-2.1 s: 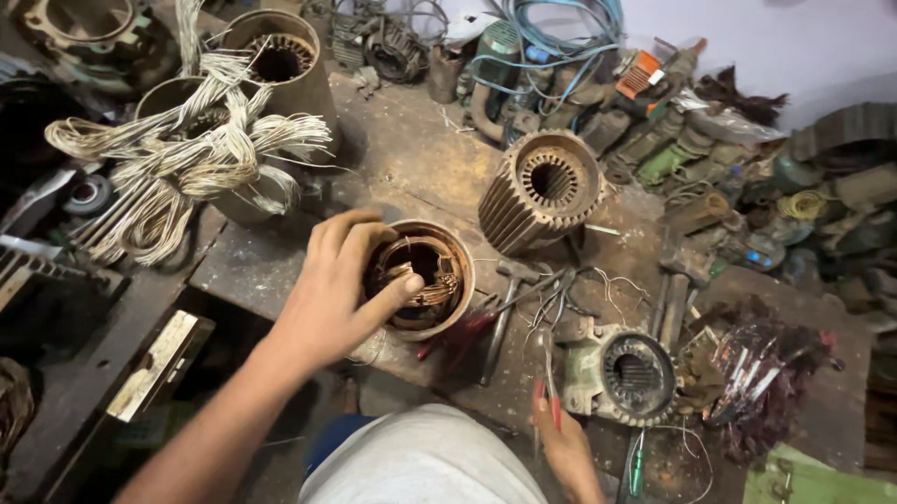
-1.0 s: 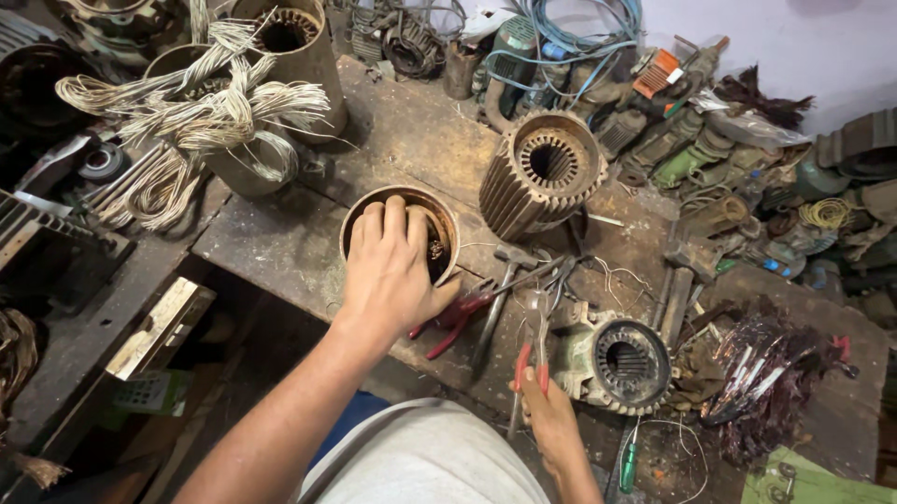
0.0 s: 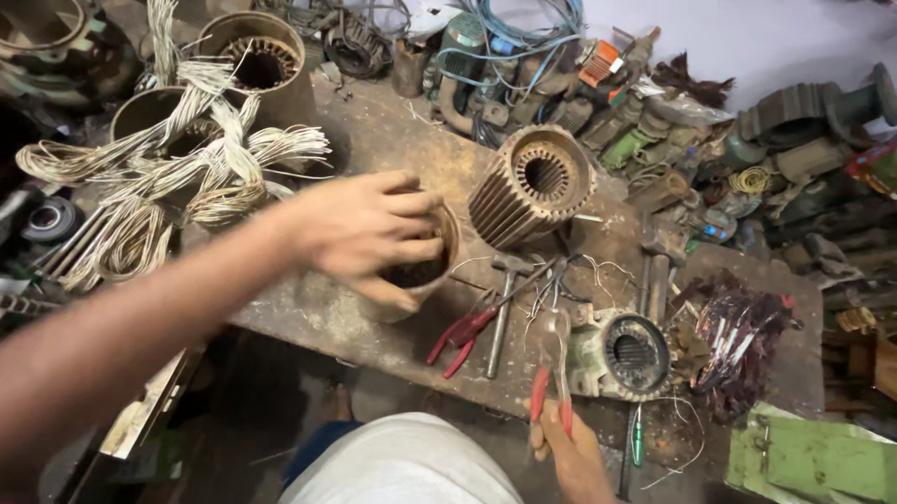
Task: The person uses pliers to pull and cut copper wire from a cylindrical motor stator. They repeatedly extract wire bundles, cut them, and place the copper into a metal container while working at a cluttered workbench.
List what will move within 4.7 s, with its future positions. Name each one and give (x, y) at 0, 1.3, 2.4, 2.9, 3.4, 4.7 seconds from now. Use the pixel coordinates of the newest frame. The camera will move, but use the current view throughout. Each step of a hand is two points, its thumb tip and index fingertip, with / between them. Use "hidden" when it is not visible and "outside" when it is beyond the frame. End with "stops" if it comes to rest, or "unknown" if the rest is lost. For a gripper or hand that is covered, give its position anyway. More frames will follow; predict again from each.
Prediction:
cylindrical stator with copper windings: (406, 263) (461, 275) (451, 280) stops
long cutting pliers with red grips: (554, 371) (539, 380) (549, 334) (555, 357) (560, 375) (554, 341)
long bundle of whitish wire: (140, 136) (140, 136) (20, 189) (139, 155) outside (281, 222)
left hand: (416, 300)/(428, 234) (448, 323)/(441, 293) (80, 235)/(55, 220) (172, 173)/(149, 149) (22, 135)/(34, 143) (280, 225)/(276, 199)
right hand: (550, 411)/(529, 412) (539, 432)/(558, 413) (598, 362)/(592, 321) unknown

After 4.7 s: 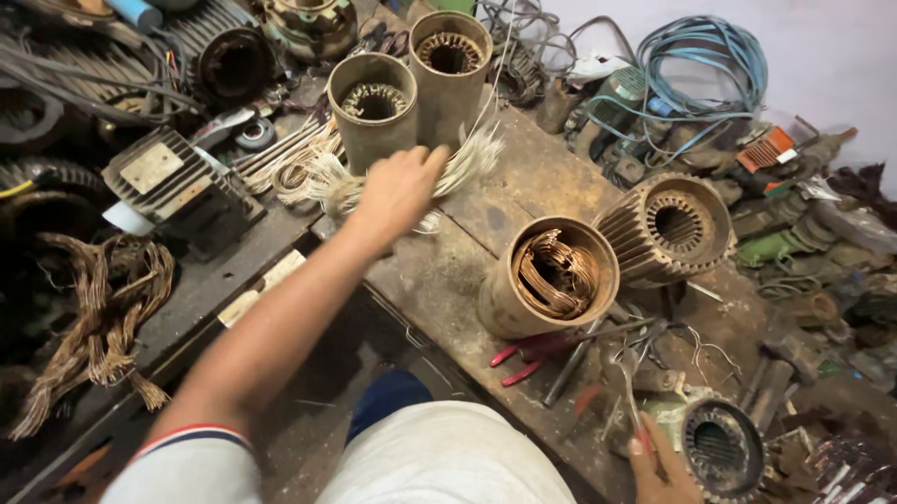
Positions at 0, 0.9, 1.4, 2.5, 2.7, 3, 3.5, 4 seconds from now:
long cutting pliers with red grips: (617, 389) (585, 405) (565, 416) (565, 417) (569, 420) (571, 420) (585, 420) (575, 317)
looped bundle of whitish wire: (378, 207) (401, 207) (411, 50) (444, 83) (445, 84) (442, 86) (423, 80) (423, 80)
long bundle of whitish wire: (437, 175) (371, 181) (395, 16) (439, 50) (445, 49) (442, 51) (418, 47) (418, 47)
left hand: (428, 182)/(435, 161) (396, 187)/(405, 173) (400, 60)/(386, 29) (447, 95)/(435, 28) (451, 101)/(440, 22) (454, 104)/(444, 15) (495, 83)/(494, 8) (527, 279)/(570, 260)
right hand: (634, 446)/(645, 422) (585, 446)/(599, 424) (557, 457)/(579, 441) (557, 473)/(581, 457) (560, 483)/(585, 468) (561, 486)/(587, 471) (575, 502)/(608, 480) (608, 346)/(614, 325)

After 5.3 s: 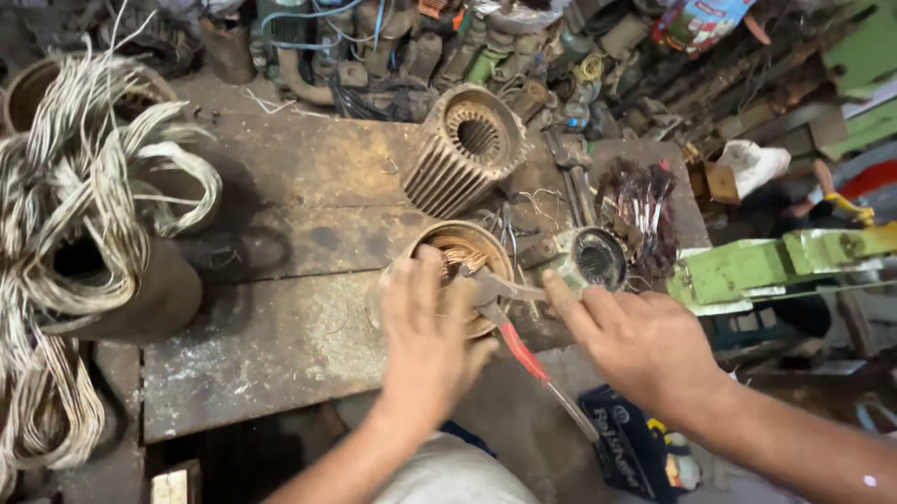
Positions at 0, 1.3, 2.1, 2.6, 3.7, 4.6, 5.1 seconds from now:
cylindrical stator with copper windings: (443, 280) (434, 291) (452, 284) (454, 283) (458, 296) (461, 287) (467, 290)
long cutting pliers with red grips: (516, 315) (530, 327) (521, 311) (512, 271) (572, 332) (520, 284) (510, 283)
left hand: (492, 343)/(462, 276) (577, 375)/(578, 361) (468, 297)/(453, 262) (441, 268)/(426, 227) (472, 298)/(443, 233) (479, 330)/(500, 214) (480, 309)/(508, 224)
right hand: (590, 325)/(558, 275) (539, 412)/(565, 415) (573, 348)/(596, 311) (526, 286)/(537, 282) (496, 266)/(479, 226) (512, 315)/(518, 297) (526, 304)/(523, 315)

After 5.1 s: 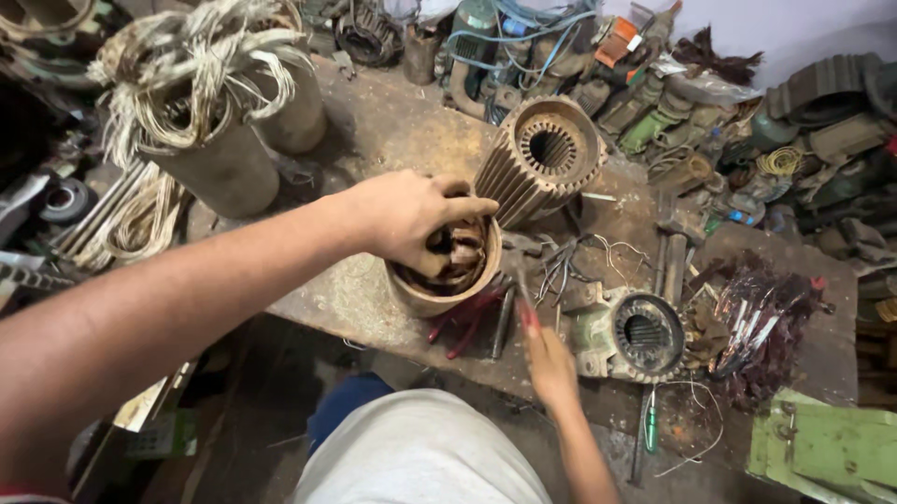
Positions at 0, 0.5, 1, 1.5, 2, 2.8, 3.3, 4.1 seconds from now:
cylindrical stator with copper windings: (443, 260) (451, 255) (444, 256) (437, 254) (450, 257) (436, 252) (421, 252) (421, 252)
long cutting pliers with red grips: (526, 301) (586, 359) (570, 372) (587, 401) (461, 306) (448, 269) (450, 275) (420, 278)
left hand: (431, 272)/(496, 204) (440, 274)/(492, 201) (460, 261)/(495, 221) (453, 267)/(478, 202) (423, 269)/(454, 175) (424, 249)/(454, 167) (493, 314)/(499, 233) (506, 280)/(503, 231)
right hand: (532, 329)/(528, 341) (588, 409)/(566, 411) (566, 428)/(547, 422) (564, 468)/(565, 451) (496, 332)/(512, 289) (487, 282)/(485, 243) (450, 372)/(509, 231) (502, 330)/(500, 233)

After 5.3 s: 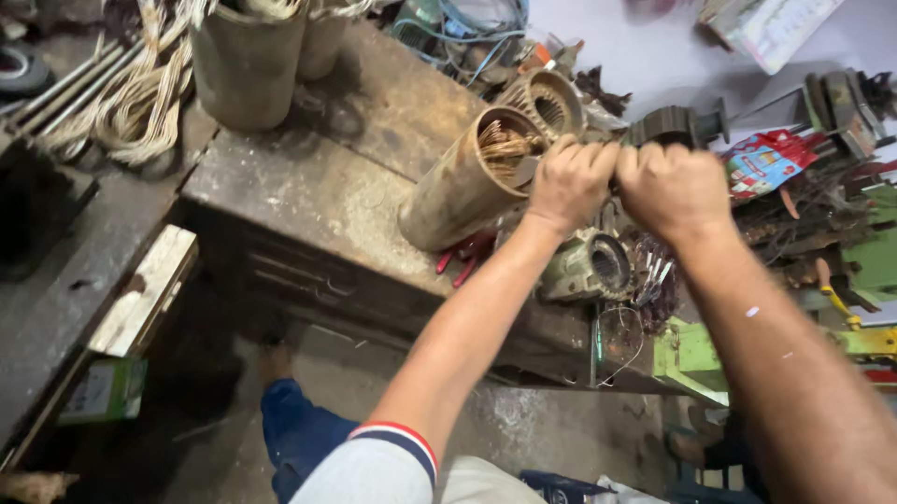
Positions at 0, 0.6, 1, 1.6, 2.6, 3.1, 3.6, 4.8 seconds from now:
cylindrical stator with copper windings: (469, 179) (490, 178) (487, 187) (495, 190) (488, 193) (486, 197) (487, 182) (458, 136)
long cutting pliers with red grips: (561, 168) (575, 176) (569, 158) (555, 158) (568, 182) (633, 131) (552, 218) (520, 215)
left hand: (600, 157)/(611, 142) (507, 146)/(531, 84) (487, 170)/(525, 110) (491, 153)/(531, 103) (486, 179)/(536, 119) (496, 196)/(539, 115) (506, 144)/(541, 107) (509, 123)/(512, 94)
right hand: (634, 165)/(639, 171) (629, 189)/(629, 158) (601, 162)/(608, 153) (584, 153)/(595, 146) (622, 183)/(623, 182) (691, 137)/(685, 131) (566, 247)/(564, 231) (503, 205)/(479, 211)

